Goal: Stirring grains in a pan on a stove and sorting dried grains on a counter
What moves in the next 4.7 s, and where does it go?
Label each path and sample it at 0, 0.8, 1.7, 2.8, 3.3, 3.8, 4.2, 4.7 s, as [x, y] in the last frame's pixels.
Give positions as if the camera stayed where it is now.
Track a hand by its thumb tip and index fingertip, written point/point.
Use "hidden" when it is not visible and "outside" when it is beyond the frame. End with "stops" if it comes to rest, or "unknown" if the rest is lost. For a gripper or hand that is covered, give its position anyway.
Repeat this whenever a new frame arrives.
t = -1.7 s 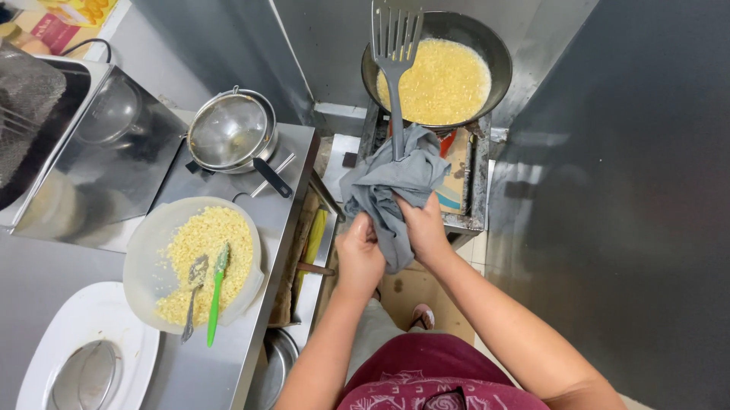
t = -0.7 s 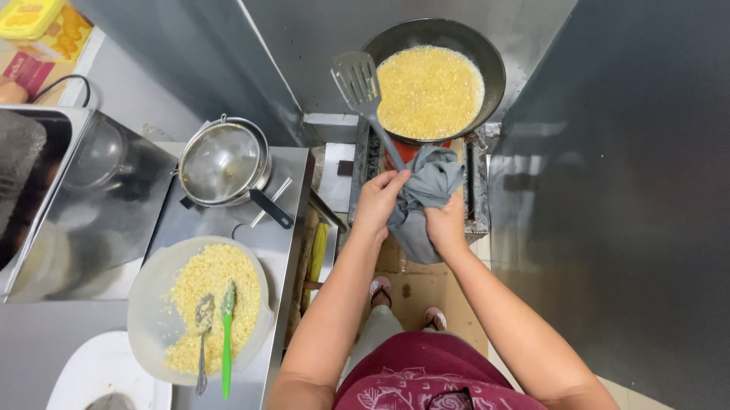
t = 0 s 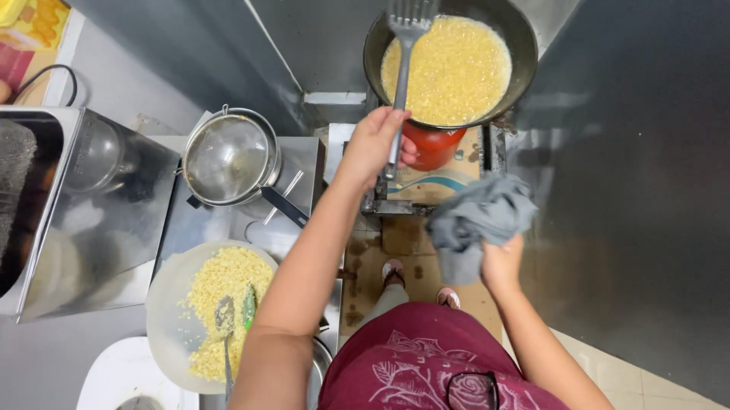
gray slotted spatula: [403, 75] [395, 102] [435, 61] [407, 113] [419, 97] [421, 72] [402, 94] [411, 100]
gray-blue cloth: [479, 221] [520, 282] [548, 281] [517, 151] [508, 146] stops
left hand: [400, 112]/[408, 113] [345, 125]/[364, 117] [399, 98]/[413, 88] [367, 130]/[370, 140] [395, 122]/[396, 131] [402, 104]/[402, 108] [379, 116]/[380, 129] [386, 121]/[385, 133]
right hand: [483, 220]/[496, 202] [534, 279]/[542, 272] [561, 276]/[567, 269] [528, 127]/[534, 129] [509, 133]/[527, 124] stops

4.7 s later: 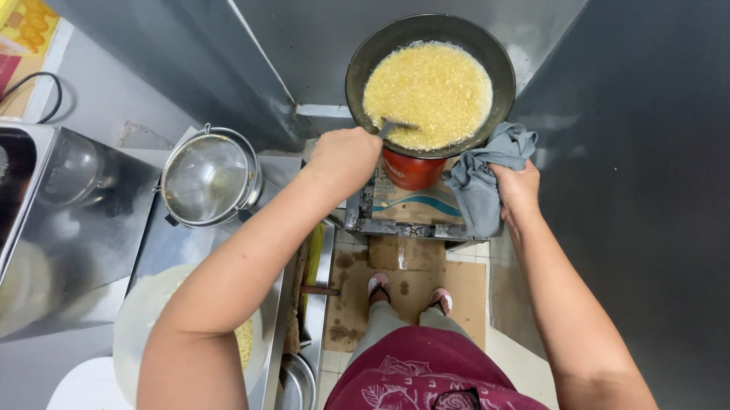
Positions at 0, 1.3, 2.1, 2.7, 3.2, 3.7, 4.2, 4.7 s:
gray slotted spatula: [386, 131] [406, 130] [402, 143] [418, 96] [438, 118] [399, 139] [408, 134] [420, 124]
left hand: [360, 150]/[359, 162] [382, 157]/[383, 164] [373, 165]/[372, 165] [398, 130]/[403, 124] [414, 154]/[419, 149] [372, 157]/[377, 150] [381, 163]/[386, 157] [404, 155]/[403, 157]

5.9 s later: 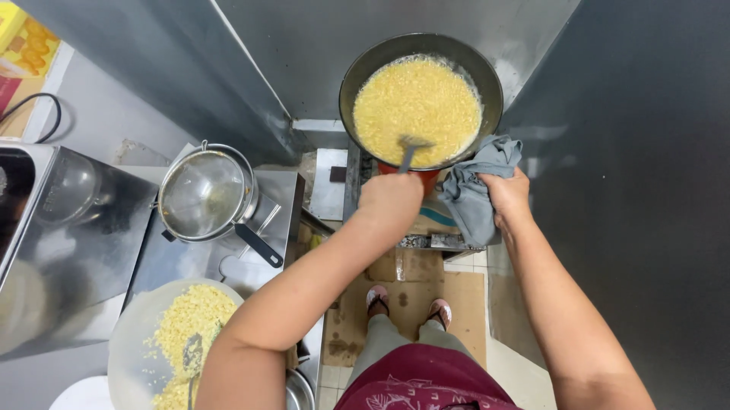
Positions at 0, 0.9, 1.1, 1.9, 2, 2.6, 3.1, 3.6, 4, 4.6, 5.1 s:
gray slotted spatula: [407, 158] [410, 137] [407, 118] [418, 147] [419, 133] [407, 120] [400, 117] [391, 124] [377, 160] [400, 136] [389, 139]
left hand: [402, 192]/[405, 196] [400, 171]/[401, 175] [398, 152]/[398, 151] [401, 173]/[401, 181] [405, 166]/[406, 170] [393, 151]/[394, 153] [389, 145]/[389, 148] [376, 148]/[377, 155] [349, 183]/[343, 183] [384, 167]/[384, 172] [380, 177]/[382, 179]

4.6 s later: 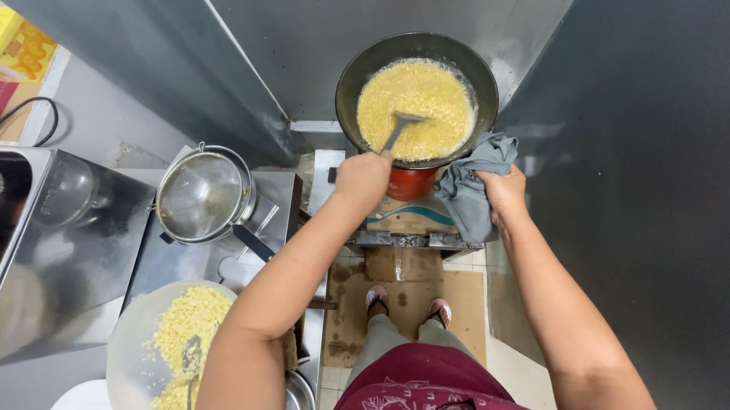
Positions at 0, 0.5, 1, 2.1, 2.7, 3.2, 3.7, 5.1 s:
gray slotted spatula: [395, 134] [384, 138] [383, 145] [418, 138] [390, 127] [384, 135] [386, 144] [378, 147]
left hand: [379, 166]/[380, 170] [375, 175]/[378, 178] [377, 188]/[379, 197] [402, 170]/[404, 171] [385, 163]/[387, 163] [386, 172]/[386, 177] [384, 182]/[385, 190] [374, 206]/[373, 187]

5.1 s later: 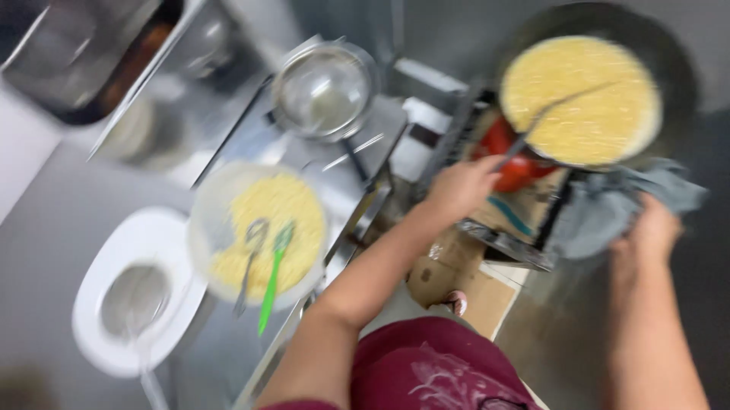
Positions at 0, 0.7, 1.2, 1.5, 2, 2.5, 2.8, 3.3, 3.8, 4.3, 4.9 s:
gray slotted spatula: [536, 120] [540, 121] [525, 127] [544, 122] [584, 71] [576, 110] [557, 127] [538, 129] [564, 148] [564, 137] [587, 134]
left hand: [495, 179]/[503, 160] [500, 172]/[508, 155] [489, 130]/[480, 136] [504, 131]/[502, 137] [550, 94]/[546, 90] [535, 134]/[530, 137] [509, 146]/[506, 150] [496, 134]/[496, 131] [529, 157]/[524, 155] [536, 167]/[530, 172] [552, 164]/[548, 167]
right hand: [636, 188]/[642, 181] [638, 183]/[655, 174] [629, 183]/[656, 183] [625, 183]/[648, 186] [624, 187]/[643, 187] stops

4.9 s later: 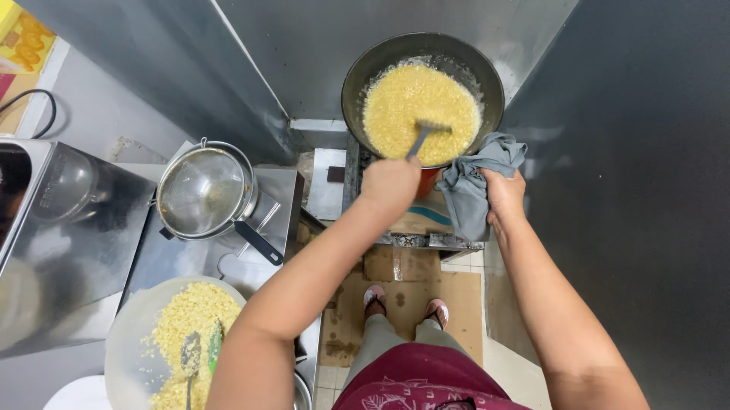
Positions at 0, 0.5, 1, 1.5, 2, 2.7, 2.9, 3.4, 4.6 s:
gray slotted spatula: [419, 141] [416, 131] [405, 127] [396, 125] [401, 122] [427, 149] [396, 129] [392, 137] [374, 109]
left hand: [405, 174]/[407, 177] [403, 162]/[403, 164] [395, 160]/[396, 161] [393, 158]/[394, 161] [396, 161]/[398, 163] [423, 182]/[425, 184] [396, 167]/[398, 169] [397, 173]/[396, 176] [354, 137]/[353, 133]

